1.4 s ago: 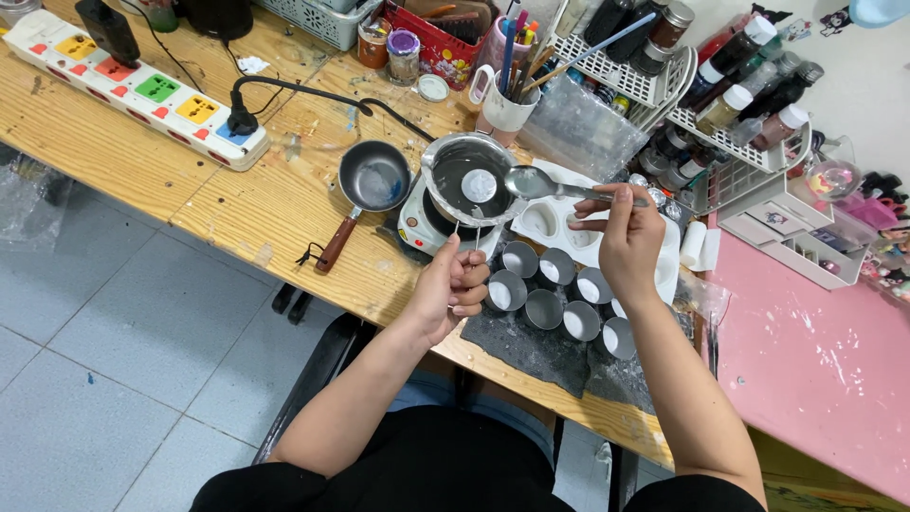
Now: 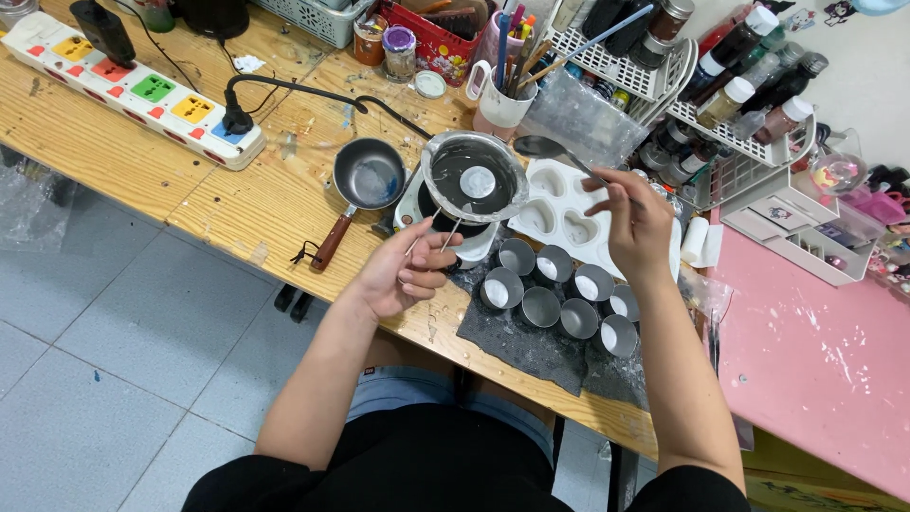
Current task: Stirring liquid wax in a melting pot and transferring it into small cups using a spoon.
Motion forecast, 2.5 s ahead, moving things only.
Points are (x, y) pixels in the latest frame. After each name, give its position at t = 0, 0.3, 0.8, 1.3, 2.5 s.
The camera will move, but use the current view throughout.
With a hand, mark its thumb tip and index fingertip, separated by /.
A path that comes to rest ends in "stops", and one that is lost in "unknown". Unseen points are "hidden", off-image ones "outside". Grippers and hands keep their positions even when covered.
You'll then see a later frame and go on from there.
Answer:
metal spoon: (569, 159) (557, 163) (554, 184) (548, 201) (522, 162)
left hand: (430, 219)/(457, 242) (426, 214)/(441, 240) (433, 218)/(445, 244) (433, 220)/(446, 247) (424, 220)/(430, 222)
right hand: (614, 181)/(598, 170) (604, 176)/(584, 170) (599, 192)/(580, 190) (582, 212)/(570, 208) (538, 163)/(538, 163)

